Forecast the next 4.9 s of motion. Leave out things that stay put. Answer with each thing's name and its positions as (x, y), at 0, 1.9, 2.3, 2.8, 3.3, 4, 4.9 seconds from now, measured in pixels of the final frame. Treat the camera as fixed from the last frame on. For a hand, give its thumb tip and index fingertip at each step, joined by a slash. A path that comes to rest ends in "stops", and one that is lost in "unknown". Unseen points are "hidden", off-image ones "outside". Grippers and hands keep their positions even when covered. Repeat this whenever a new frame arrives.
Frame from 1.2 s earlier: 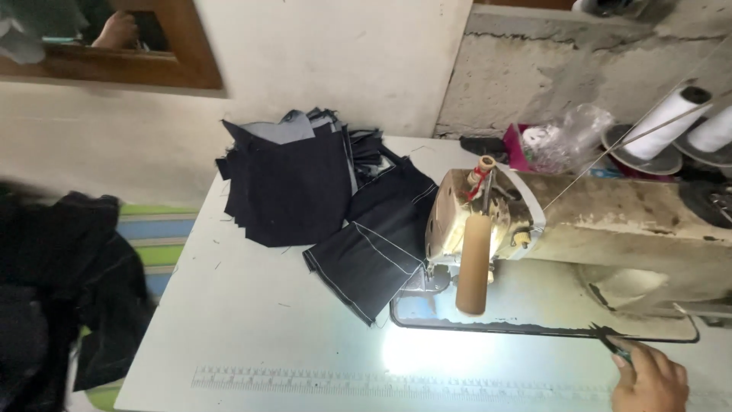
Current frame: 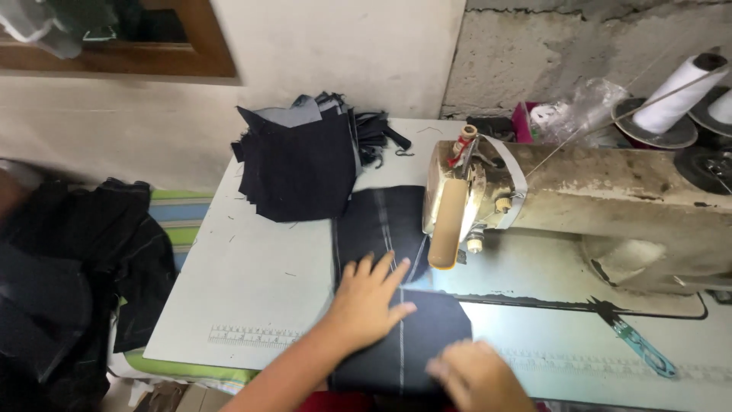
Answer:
joined denim pockets with white stitching: (395, 292) (353, 306) (355, 307) (344, 309) (436, 275) (425, 269) (428, 255)
left hand: (413, 305)/(407, 261) (440, 303)/(463, 306) (452, 308)/(452, 314) (379, 278)/(381, 248) (398, 242)/(407, 218) (425, 260)/(419, 228) (420, 300)/(428, 272)
right hand: (430, 369)/(448, 374) (621, 298)/(614, 285) (445, 258)/(453, 263) (472, 328)/(478, 330) (478, 251)/(482, 249) (469, 246)/(473, 247) (459, 345)/(438, 315)

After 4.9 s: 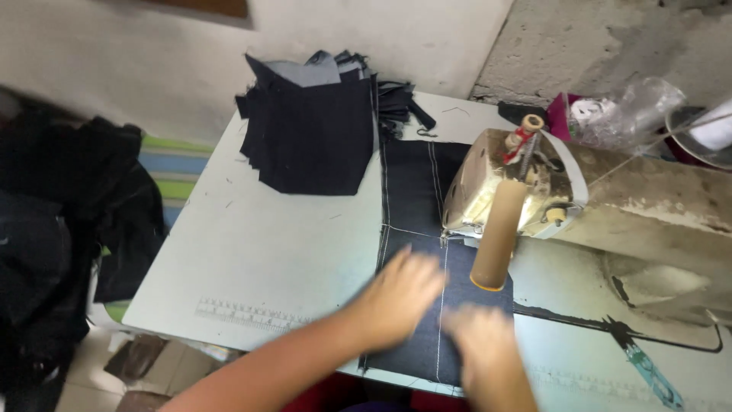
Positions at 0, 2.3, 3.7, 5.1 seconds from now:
teal thread snips: (643, 362) hidden hidden (434, 374)
joined denim pockets with white stitching: (440, 252) (420, 194) (375, 298) (384, 367)
left hand: (433, 305)/(444, 275) (431, 244)/(430, 203) (368, 333)/(373, 291) (325, 374)/(304, 359)

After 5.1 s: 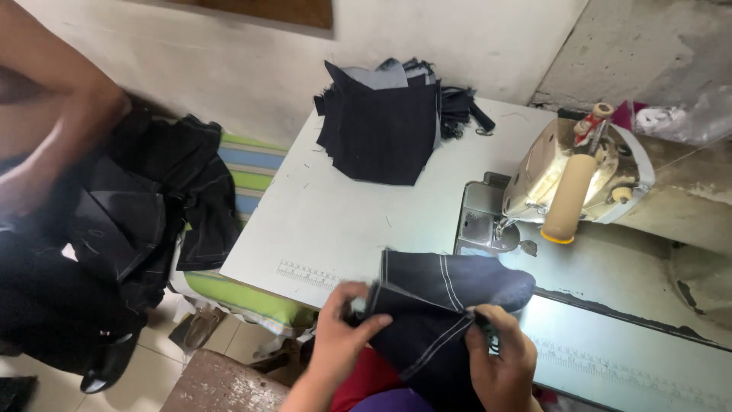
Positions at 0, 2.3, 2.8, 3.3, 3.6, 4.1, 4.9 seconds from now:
teal thread snips: (485, 328) hidden hidden (671, 335) stops
joined denim pockets with white stitching: (440, 315) (184, 402) hidden hidden hidden hidden hidden
dark denim pocket piece: (383, 133) (378, 131) (384, 139) (419, 199) (393, 265) (414, 299) (401, 299)
left hand: (387, 315)/(370, 301) (354, 166)/(359, 157) (382, 96)/(376, 80) (431, 203)/(426, 203) (458, 327)/(467, 288) (458, 235)/(457, 222) (456, 246)/(458, 243)

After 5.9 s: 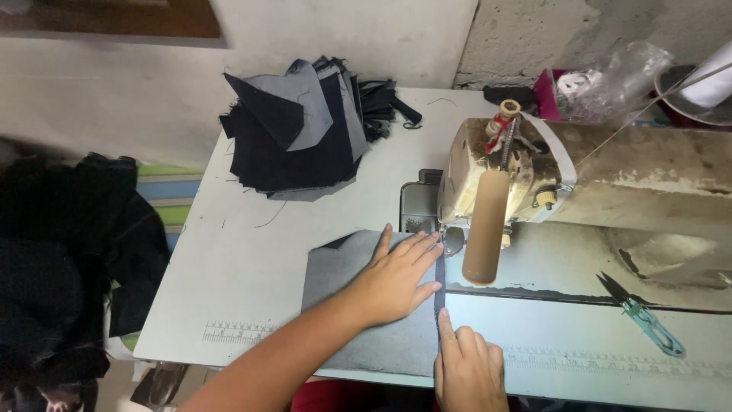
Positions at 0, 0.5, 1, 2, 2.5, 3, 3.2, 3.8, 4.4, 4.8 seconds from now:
dark denim pocket piece: (372, 303) (370, 289) (366, 256) (371, 196) (374, 189) stops
dark denim pocket piece: (288, 135) (288, 135) (288, 135) (288, 135) (283, 136) (326, 341) (305, 370) (358, 315) (354, 319) (359, 327)
left hand: (436, 288)/(442, 251) (429, 333)/(441, 301) (411, 307)/(433, 296) (410, 230)/(431, 233) (293, 142)/(266, 119) (304, 310)/(336, 321) (284, 306)/(302, 280) (414, 274)/(412, 247) (426, 262)/(420, 235) (424, 303)/(427, 266)
right hand: (444, 355)/(442, 313) (447, 352)/(444, 314) (440, 324)/(438, 295) (455, 287)/(443, 247) unknown

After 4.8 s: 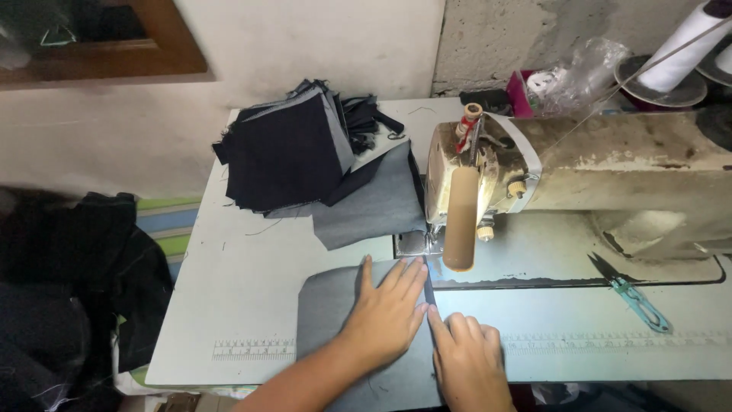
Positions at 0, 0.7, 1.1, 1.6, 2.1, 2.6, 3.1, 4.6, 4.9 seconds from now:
dark denim pocket piece: (372, 201) (372, 201) (372, 201) (372, 201) (372, 201) (372, 201) (380, 169) (387, 405) (396, 399)
dark denim pocket piece: (366, 332) (373, 301) (367, 294) (366, 265) (353, 225) (348, 213) (356, 218) (376, 326) (377, 313)
left hand: (426, 302)/(424, 267) (428, 275)/(432, 245) (424, 316)/(435, 283) (418, 271)/(426, 245) (410, 235)/(413, 223) (405, 215)/(412, 200) (371, 195)/(385, 189) (445, 318)/(440, 269) (436, 288)/(439, 251)
right hand: (440, 344)/(429, 307) (443, 330)/(438, 291) (446, 343)/(442, 305) (441, 310)/(437, 281) (446, 288)/(434, 258) (449, 279)/(433, 245) (432, 295)/(431, 271) outside/(423, 409) outside/(437, 367)

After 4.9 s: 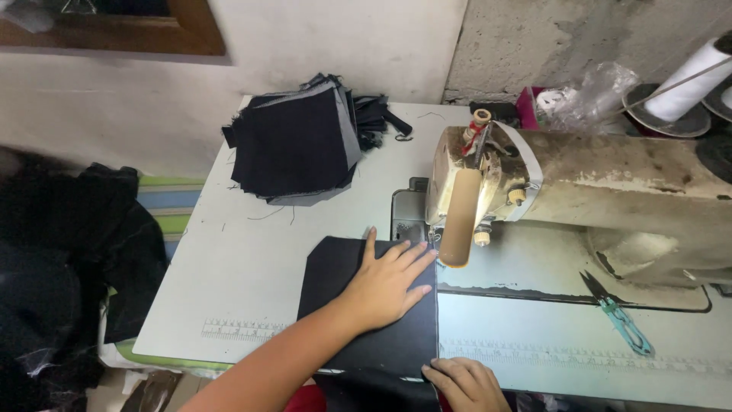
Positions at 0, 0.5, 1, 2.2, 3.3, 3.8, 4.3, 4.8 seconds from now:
dark denim pocket piece: (377, 395) (382, 384) (379, 373) (373, 315) (368, 290) (363, 282) (365, 246) (360, 222)
dark denim pocket piece: (368, 307) (363, 288) (355, 257) (368, 183) stops
left hand: (429, 289)/(435, 253) (417, 306)/(436, 280) (408, 295)/(430, 281) (430, 302)/(433, 269) (414, 293)/(434, 266) (409, 314)/(427, 292) (410, 272)/(423, 253) (412, 240)/(421, 223)
right hand: outside/(422, 368) (423, 408)/(428, 359) (464, 371)/(427, 325) (442, 350)/(437, 327) (426, 349)/(427, 321) (465, 383)/(430, 335) (467, 333)/(431, 293) (467, 309)/(442, 271)

